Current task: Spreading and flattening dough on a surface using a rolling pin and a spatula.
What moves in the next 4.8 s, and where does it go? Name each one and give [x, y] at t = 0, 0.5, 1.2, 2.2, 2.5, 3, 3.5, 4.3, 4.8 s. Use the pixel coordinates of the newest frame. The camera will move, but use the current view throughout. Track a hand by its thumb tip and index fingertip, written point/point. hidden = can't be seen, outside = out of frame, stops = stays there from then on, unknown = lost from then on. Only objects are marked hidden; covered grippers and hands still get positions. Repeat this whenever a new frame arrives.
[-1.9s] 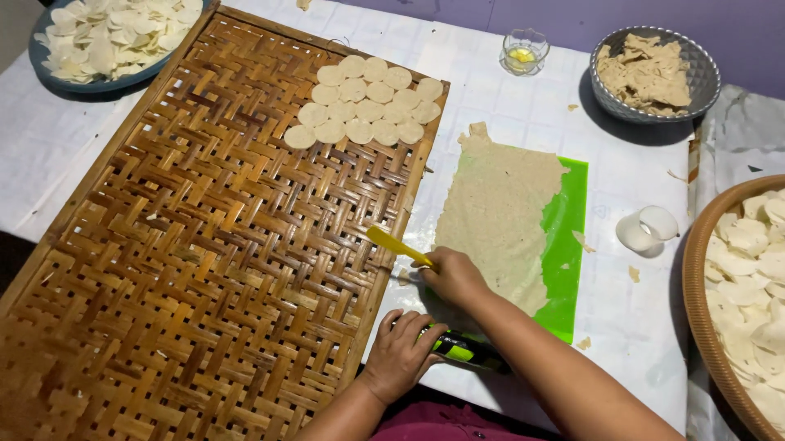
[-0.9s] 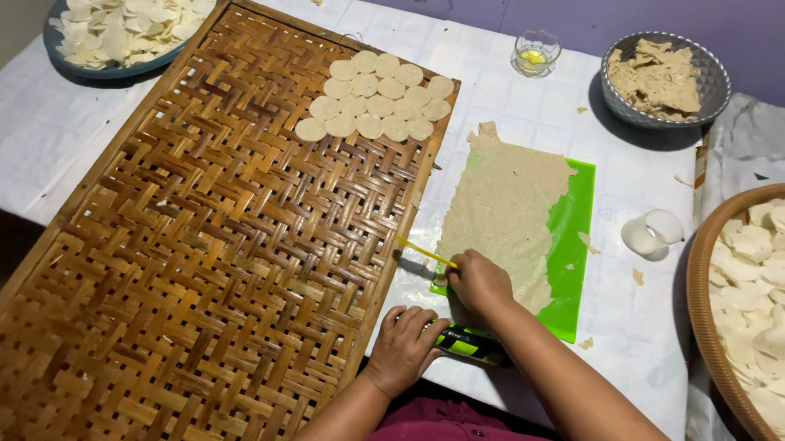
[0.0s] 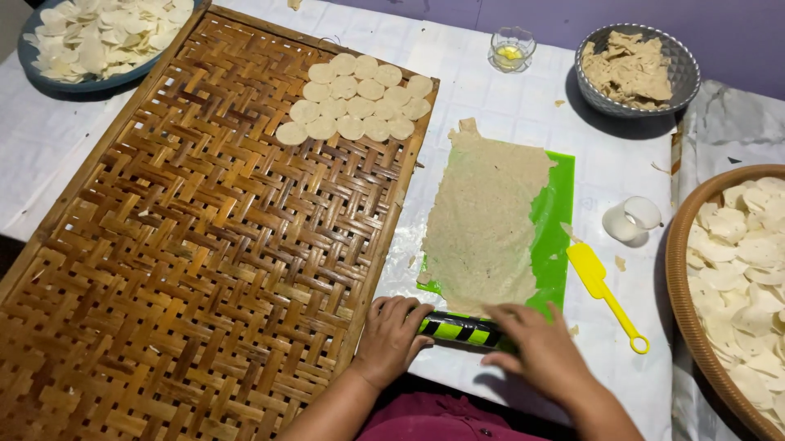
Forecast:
black and green striped rolling pin: [459, 330] [532, 292] [484, 299] [473, 305] [477, 295] [477, 273] [479, 311] [479, 285] [475, 296]
left hand: [430, 339]/[428, 306] [416, 287]/[419, 273] [395, 275]/[404, 247] [416, 275]/[411, 247] [412, 273]/[412, 245] [434, 234]/[431, 209] [418, 295]/[417, 264] [438, 278]/[431, 243] [410, 295]/[432, 268]
right hand: [482, 365]/[485, 306] [550, 341]/[560, 294] [494, 323]/[487, 276] [473, 309]/[479, 273] [485, 318]/[475, 278] [485, 250]/[495, 228] [490, 333]/[478, 292] [484, 297]/[499, 258] [508, 322]/[510, 284]

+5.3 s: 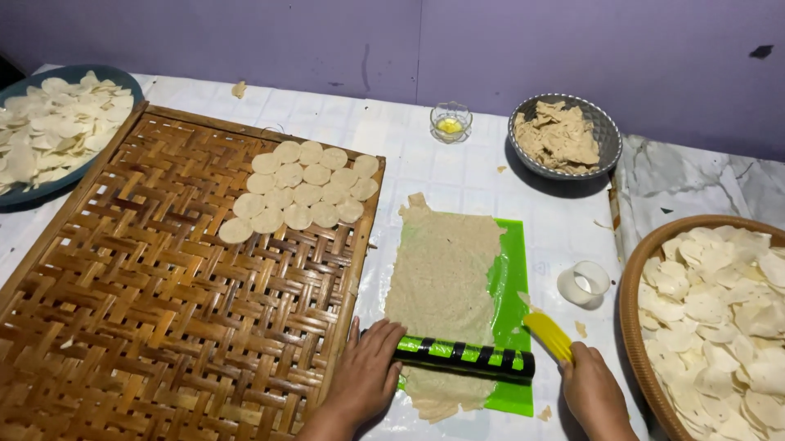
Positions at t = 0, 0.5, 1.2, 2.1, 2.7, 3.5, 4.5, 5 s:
black and green striped rolling pin: [451, 354] [447, 349] [451, 346] [452, 348] [448, 337] [440, 344] [477, 297] [477, 293]
yellow plastic spatula: [564, 350] [467, 212] [434, 202] [446, 196] [538, 285] [562, 334] [585, 357] [568, 374]
small flat dough scrap: [415, 202] [415, 202] [409, 190] [420, 192] [507, 267] [502, 309] stops
left hand: [396, 363]/[400, 327] [409, 355]/[402, 323] [412, 345]/[404, 321] [415, 348]/[406, 322] [419, 349]/[424, 317] [421, 357]/[427, 327] [459, 310]/[466, 282] [467, 298]/[467, 271]
right hand: [567, 366]/[572, 357] [473, 227]/[474, 219] [436, 206]/[436, 207] [449, 198]/[445, 195] [547, 296]/[547, 282] [575, 319]/[588, 297] [596, 356]/[593, 340] [516, 275]/[531, 255]

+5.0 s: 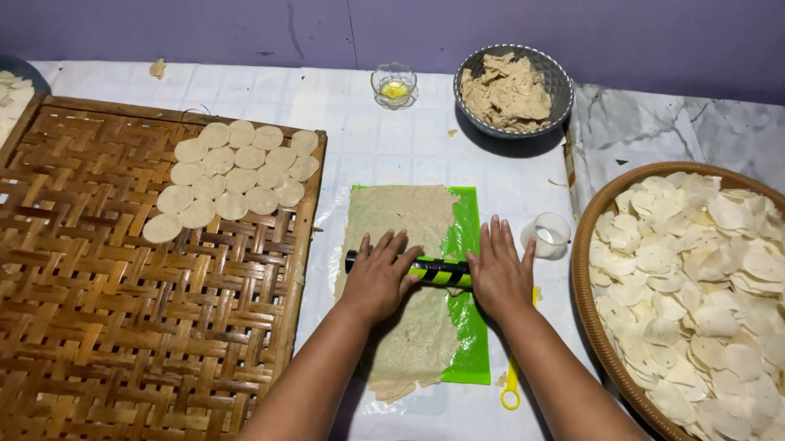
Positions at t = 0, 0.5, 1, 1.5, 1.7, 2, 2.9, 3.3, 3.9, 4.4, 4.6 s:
black and green striped rolling pin: [432, 271] [430, 260] [434, 283] [424, 312] [420, 323] [418, 323] [413, 364] [413, 364] [413, 364] [416, 350] [415, 350]
left hand: [419, 277]/[420, 249] [419, 248]/[416, 224] [414, 257]/[406, 233] [408, 285]/[401, 257] [404, 313]/[400, 280] [403, 329]/[399, 292] [382, 369]/[457, 353] [353, 322]/[417, 291] [352, 307]/[409, 281] [426, 334]/[421, 290] [394, 351]/[382, 309]
right hand: [469, 249]/[485, 227] [466, 234]/[481, 212] [473, 253]/[489, 233] [455, 288]/[467, 260] [451, 314]/[466, 280] [450, 318]/[468, 280] [417, 364]/[419, 314] [400, 341]/[398, 292] [400, 362]/[399, 336] [483, 322]/[479, 313] [468, 355]/[471, 326]

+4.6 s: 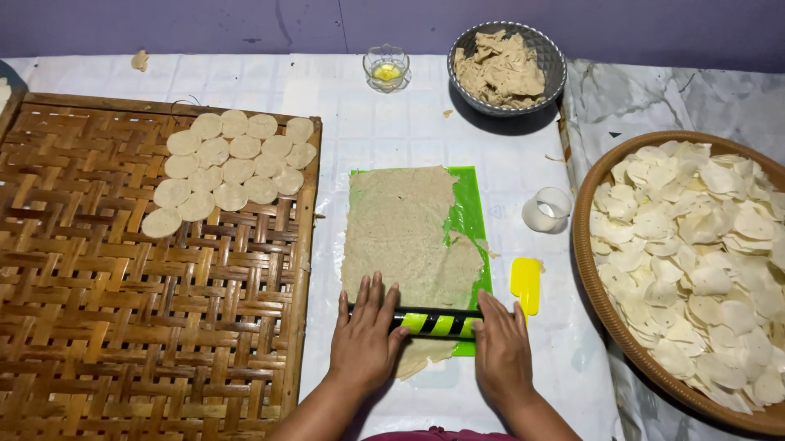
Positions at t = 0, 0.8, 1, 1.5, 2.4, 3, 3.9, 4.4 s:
black and green striped rolling pin: [427, 322] [429, 309] [432, 329] [433, 281] [435, 222] [434, 233] stops
yellow plastic spatula: [526, 301] [526, 301] [526, 301] [526, 301] [526, 301] [565, 219] [550, 100] [539, 78]
left hand: [406, 325]/[392, 285] [406, 307]/[387, 268] [380, 349]/[391, 303] [391, 298]/[390, 266] [405, 183]/[382, 160] [408, 207]/[389, 185] [404, 208]/[391, 186] [434, 166]/[414, 142]
right hand: [479, 323]/[480, 296] [454, 308]/[468, 268] [469, 352]/[467, 311] [485, 307]/[473, 272] [511, 241]/[516, 233] [570, 245]/[574, 237] [549, 114]/[549, 121] [540, 95]/[537, 103]

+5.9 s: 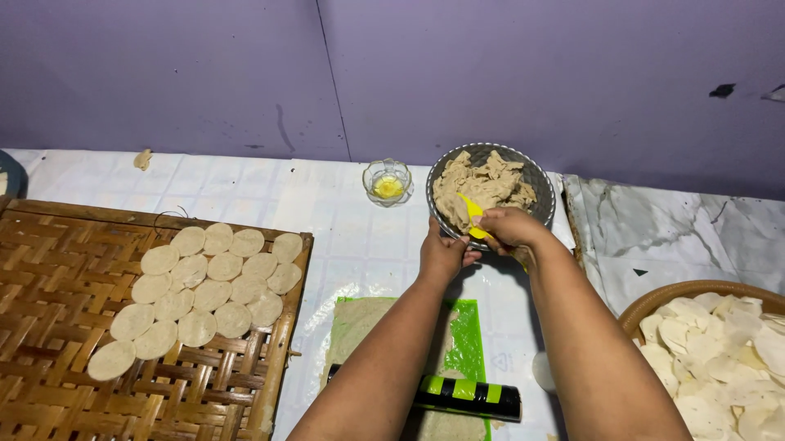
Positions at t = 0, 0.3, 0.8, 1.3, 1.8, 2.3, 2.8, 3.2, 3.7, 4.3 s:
black and green striped rolling pin: [427, 391] [427, 391] [414, 423] [419, 436] [429, 351] [432, 339] [431, 344] [434, 327] [431, 386] [440, 364]
yellow plastic spatula: [480, 228] [497, 249] [493, 354] [523, 380] [537, 399] [551, 419] [565, 440] stops
small lump of beige dough: [460, 212] [477, 226] [468, 337] [463, 358] hidden hidden hidden hidden hidden hidden
left hand: [465, 237]/[431, 220] [452, 281]/[442, 256] outside/[406, 404] outside/[399, 419] [409, 377]/[414, 338] [426, 331]/[418, 297] [414, 347]/[413, 310] [419, 304]/[412, 273] [397, 428]/[396, 382] [400, 326]/[390, 287]
right hand: [485, 223]/[484, 229] [500, 245]/[498, 254] [500, 371]/[496, 355] [528, 410]/[527, 381] [501, 355]/[498, 337] [465, 309]/[479, 283] [460, 337]/[484, 302] [460, 296]/[487, 265] [463, 428]/[489, 381] [483, 331]/[502, 303]

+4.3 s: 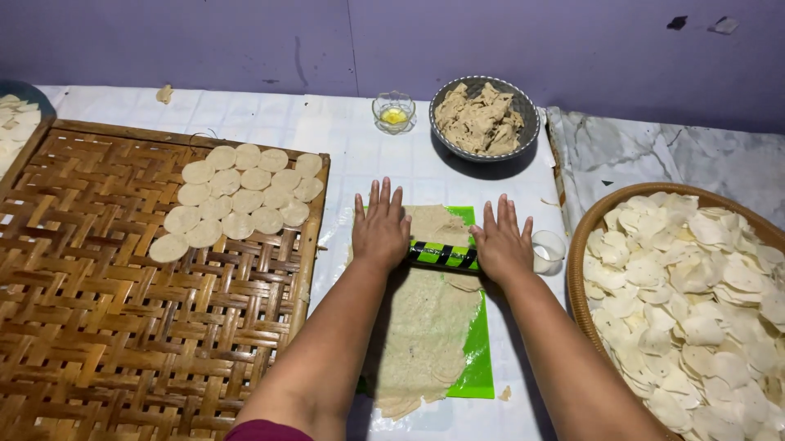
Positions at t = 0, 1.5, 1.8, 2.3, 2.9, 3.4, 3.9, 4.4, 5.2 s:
black and green striped rolling pin: [439, 255] [440, 275] [441, 277] [438, 289] [430, 310] [429, 308] [424, 353] [430, 284] [435, 254]
left hand: [409, 217]/[399, 191] [415, 242]/[402, 223] [410, 243]/[402, 218] [412, 251]/[402, 220] [409, 288]/[401, 260] [412, 280]/[398, 250] [389, 368]/[391, 332] [393, 301]/[397, 273] [418, 222]/[406, 202]
right hand: [475, 221]/[489, 205] [473, 237]/[482, 215] [469, 235]/[480, 212] [475, 239]/[487, 216] [462, 287]/[469, 261] [463, 282]/[474, 252] [476, 387]/[476, 346] [479, 304]/[470, 277] [452, 231]/[476, 209]

